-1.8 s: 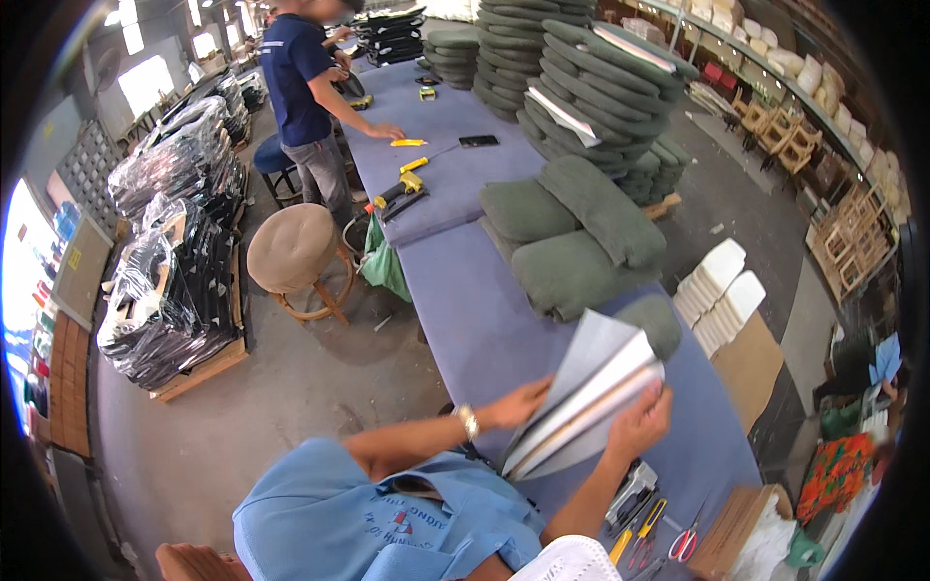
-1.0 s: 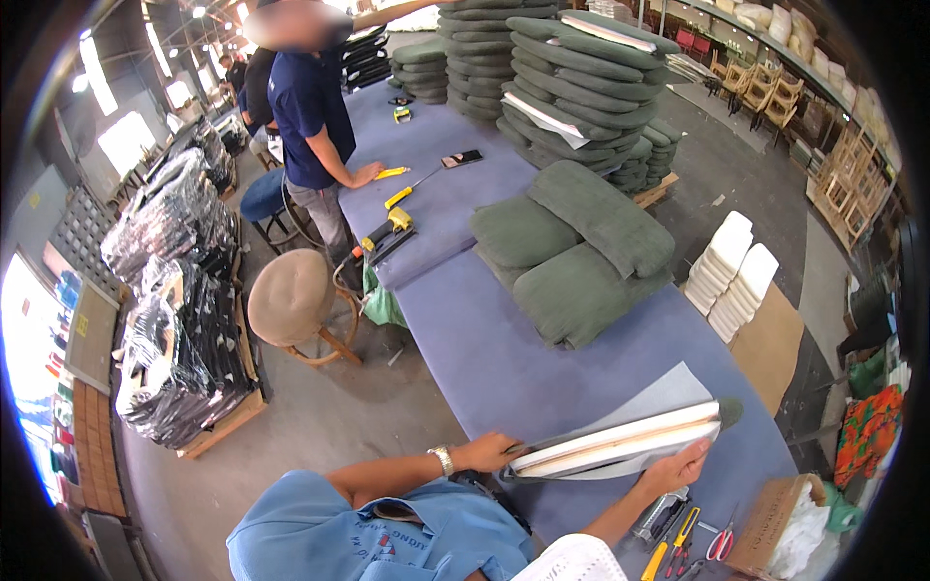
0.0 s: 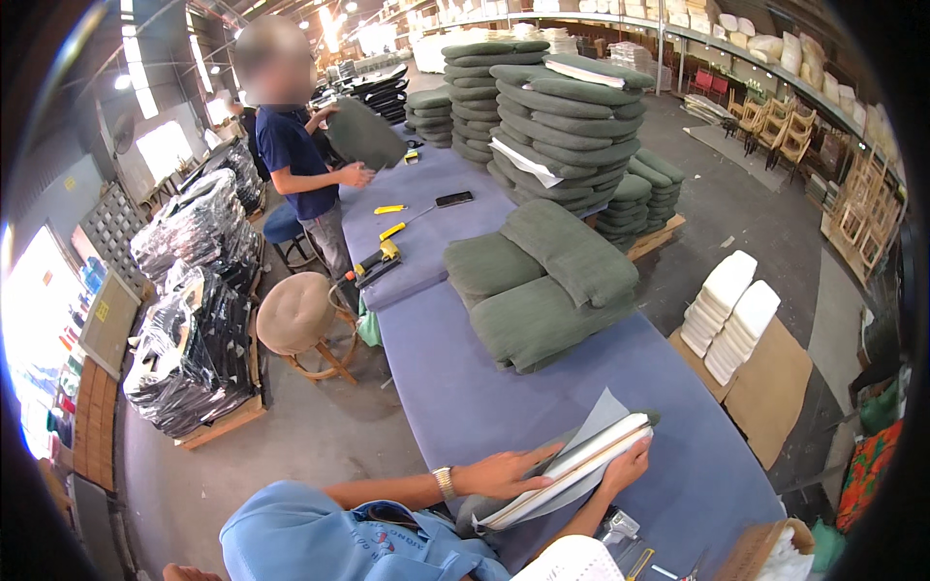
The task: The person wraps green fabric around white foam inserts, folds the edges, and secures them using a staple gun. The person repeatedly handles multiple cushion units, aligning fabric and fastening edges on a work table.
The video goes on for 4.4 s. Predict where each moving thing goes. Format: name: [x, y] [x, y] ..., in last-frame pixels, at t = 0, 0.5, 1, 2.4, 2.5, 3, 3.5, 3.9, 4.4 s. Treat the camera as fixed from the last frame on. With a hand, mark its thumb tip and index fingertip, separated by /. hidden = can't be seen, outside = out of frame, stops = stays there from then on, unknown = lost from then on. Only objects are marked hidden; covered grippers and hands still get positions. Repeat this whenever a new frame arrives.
green fabric-covered foam cushion: [559, 474] [560, 480] [564, 484] [566, 479] [566, 480] [585, 450] [597, 450] [598, 453] [583, 415]
left hand: [547, 482]/[559, 444] [625, 436]/[640, 406] [648, 425]/[662, 422] [649, 424]/[651, 421] [649, 424]/[653, 420] [638, 417]/[646, 412] [643, 421]/[650, 416] [642, 424]/[643, 424] [619, 384]/[615, 386]
right hand: [647, 438]/[640, 432] [648, 434]/[639, 433] [665, 432]/[651, 437] [660, 433]/[655, 441] [659, 434]/[655, 444] [637, 429]/[632, 443] [649, 427]/[639, 444] [648, 420]/[641, 436] [617, 391]/[613, 405]

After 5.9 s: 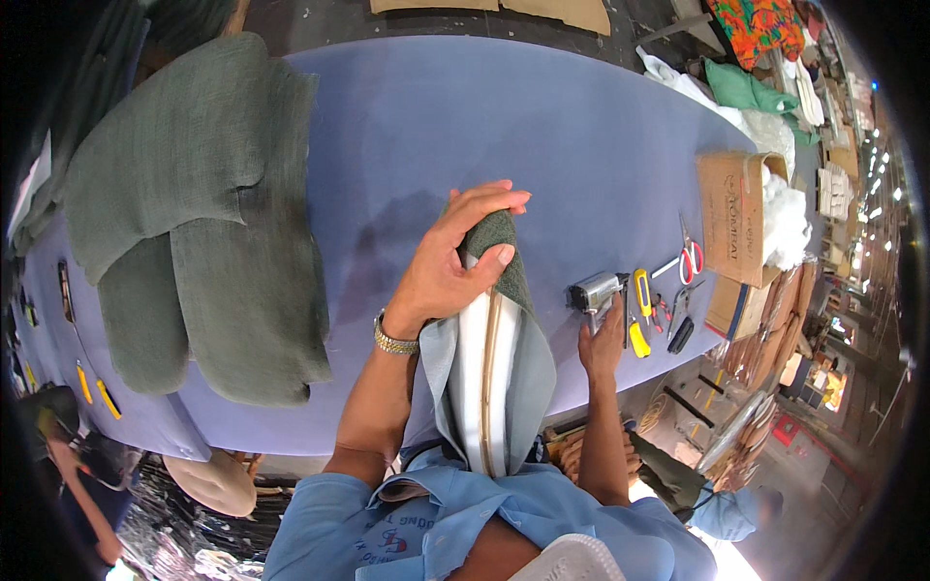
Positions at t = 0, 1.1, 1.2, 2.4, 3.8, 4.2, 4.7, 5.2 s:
green fabric-covered foam cushion: [488, 346] [490, 349] [489, 347] [540, 206] [465, 498] [516, 541] [537, 545] [566, 484]
silver pneumatic staple gun: [600, 302] [584, 310] [583, 309] hidden [557, 362] stops
left hand: [507, 252]/[522, 202] [506, 267]/[531, 194] [505, 266]/[530, 192] [535, 142]/[534, 174] [670, 486]/[587, 469] [618, 576]/[578, 559] outside [589, 552]/[571, 536]
right hand: [587, 324]/[616, 293] [581, 344]/[566, 251] [580, 341]/[563, 248] [584, 238]/[564, 199] [574, 260]/[574, 231] [627, 528]/[597, 479] [569, 552]/[535, 506] [697, 420]/[642, 392]

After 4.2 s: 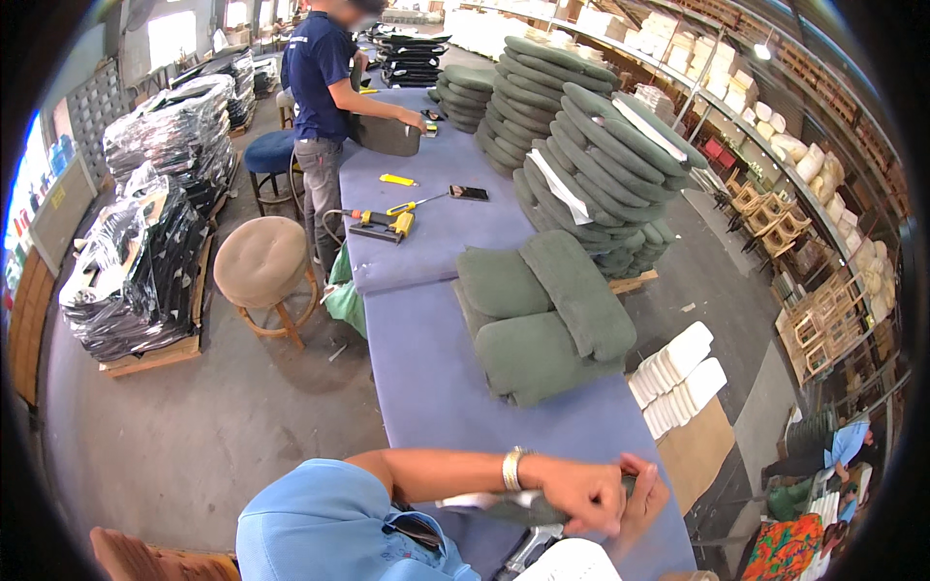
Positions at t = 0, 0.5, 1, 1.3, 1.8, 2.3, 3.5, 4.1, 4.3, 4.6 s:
green fabric-covered foam cushion: [526, 507] [568, 495] [587, 501] [585, 507] [568, 503] [542, 476] [536, 482] [535, 496] [526, 491] [522, 479]
left hand: [614, 524]/[575, 525] [564, 504]/[580, 479] [612, 494]/[617, 473] [610, 504]/[622, 483] [573, 481]/[582, 462] [536, 436]/[539, 418] [530, 440]/[535, 420] [525, 486]/[534, 444] [521, 486]/[532, 445] [537, 451]/[526, 429]
right hand: [651, 465]/[642, 457] [640, 444]/[619, 449] [674, 469]/[653, 469] [673, 478]/[653, 476] outside unknown

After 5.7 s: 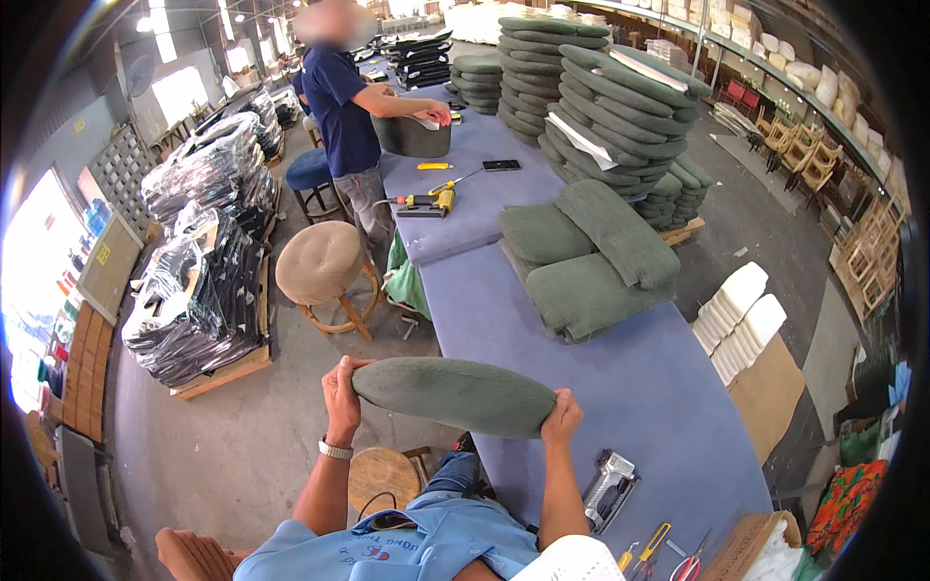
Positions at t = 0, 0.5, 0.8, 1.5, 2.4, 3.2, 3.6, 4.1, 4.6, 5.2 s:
green fabric-covered foam cushion: [455, 397] [453, 400] [531, 410] [591, 387] [526, 371] [540, 410] [572, 432] [566, 442] [558, 462] [565, 473]
left hand: [346, 357]/[372, 367] [320, 377]/[345, 375] [393, 389]/[417, 395] [608, 425]/[585, 347] [505, 444]/[503, 407] [509, 460]/[518, 438] [507, 460]/[532, 420] [537, 465]/[542, 427] [555, 450]/[553, 437] [620, 439]/[626, 424]
right hand: [566, 391]/[550, 397] [585, 401]/[569, 402] [629, 432]/[645, 366] [641, 317]/[610, 324] [555, 286]/[544, 290] [615, 340]/[600, 339] [678, 402]/[659, 390] [622, 422]/[635, 413] [630, 443]/[639, 438] [638, 435]/[646, 427]

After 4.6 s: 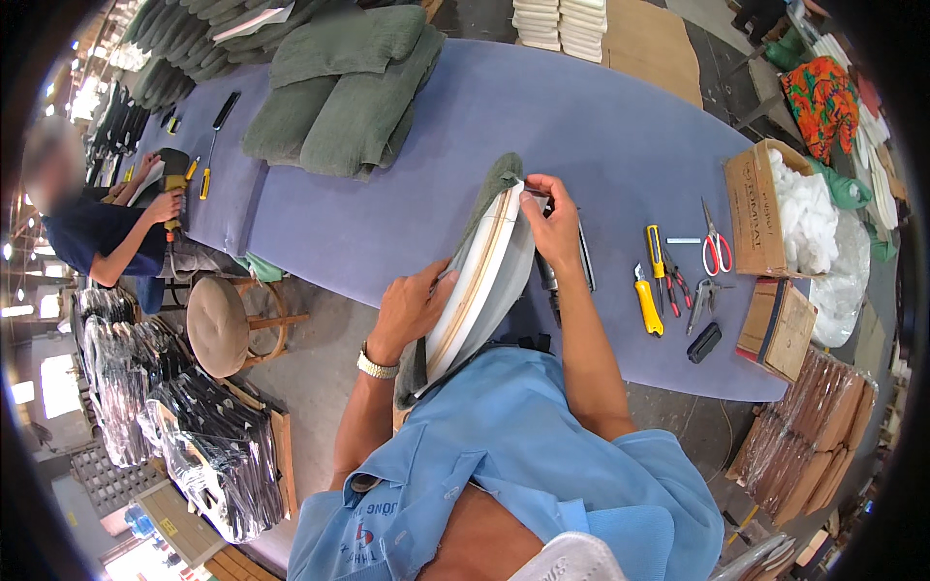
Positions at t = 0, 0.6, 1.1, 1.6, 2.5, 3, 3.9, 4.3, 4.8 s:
green fabric-covered foam cushion: [472, 279] [493, 279] [496, 278] [473, 279] [519, 220] [483, 214] [460, 147] [485, 158] [496, 188]
silver pneumatic staple gun: [559, 273] [559, 273] [559, 273] [559, 273] [559, 273] [559, 273] [559, 273] [559, 273] [568, 242]
left hand: [453, 276]/[446, 262] [505, 205]/[499, 184] [492, 181]/[494, 174] [454, 242]/[439, 205] [490, 184]/[494, 185] [493, 116]/[495, 108] [465, 93]/[488, 94] [516, 99]/[533, 98] [509, 103]/[524, 97]
right hand: [523, 196]/[528, 182] [525, 180]/[526, 166] [527, 149]/[528, 147] [471, 141]/[481, 148] [544, 84]/[550, 97] [518, 94]/[519, 107] [505, 95]/[504, 111] [531, 108]/[527, 122] [548, 245]/[568, 233]

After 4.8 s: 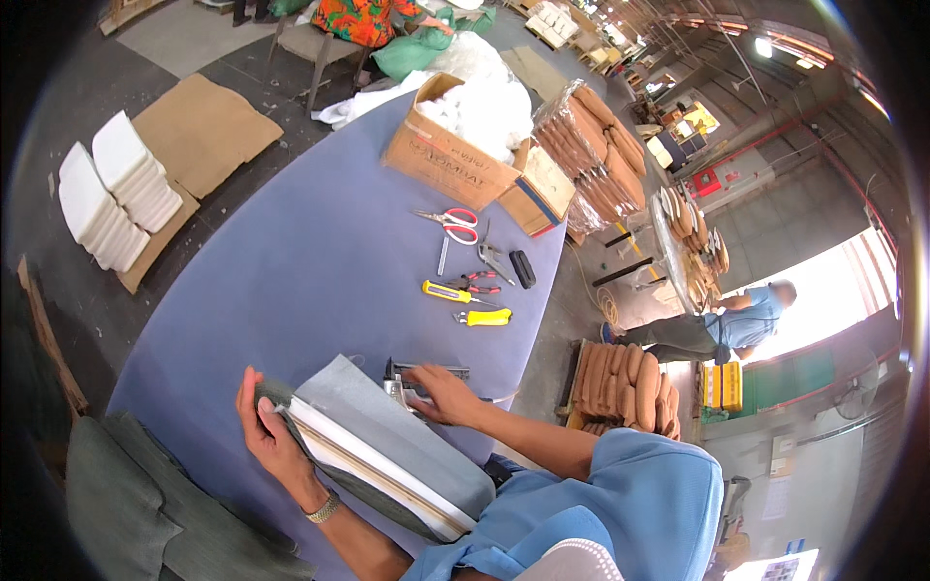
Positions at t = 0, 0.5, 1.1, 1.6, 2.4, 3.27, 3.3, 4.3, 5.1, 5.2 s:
green fabric-covered foam cushion: [378, 458] [377, 447] [353, 452] [354, 450] [355, 448] [367, 453] [365, 452] [496, 510] outside outside
silver pneumatic staple gun: [418, 386] [399, 365] [366, 344] [353, 356] [353, 373] [315, 374] [309, 374] [472, 406] stops
left hand: [262, 399]/[254, 373] [276, 391]/[243, 362] [315, 387]/[250, 355] [325, 393]/[260, 349] [262, 324]/[299, 347] [250, 328]/[294, 346] [250, 329]/[294, 345] [524, 500]/[526, 491] outside outside
right hand: [407, 403]/[400, 379] [408, 384]/[404, 350] [366, 372]/[306, 334] [366, 373]/[298, 353] [368, 381]/[294, 358] [350, 386]/[282, 355] [349, 385]/[280, 356] [409, 319]/[367, 291] outside outside

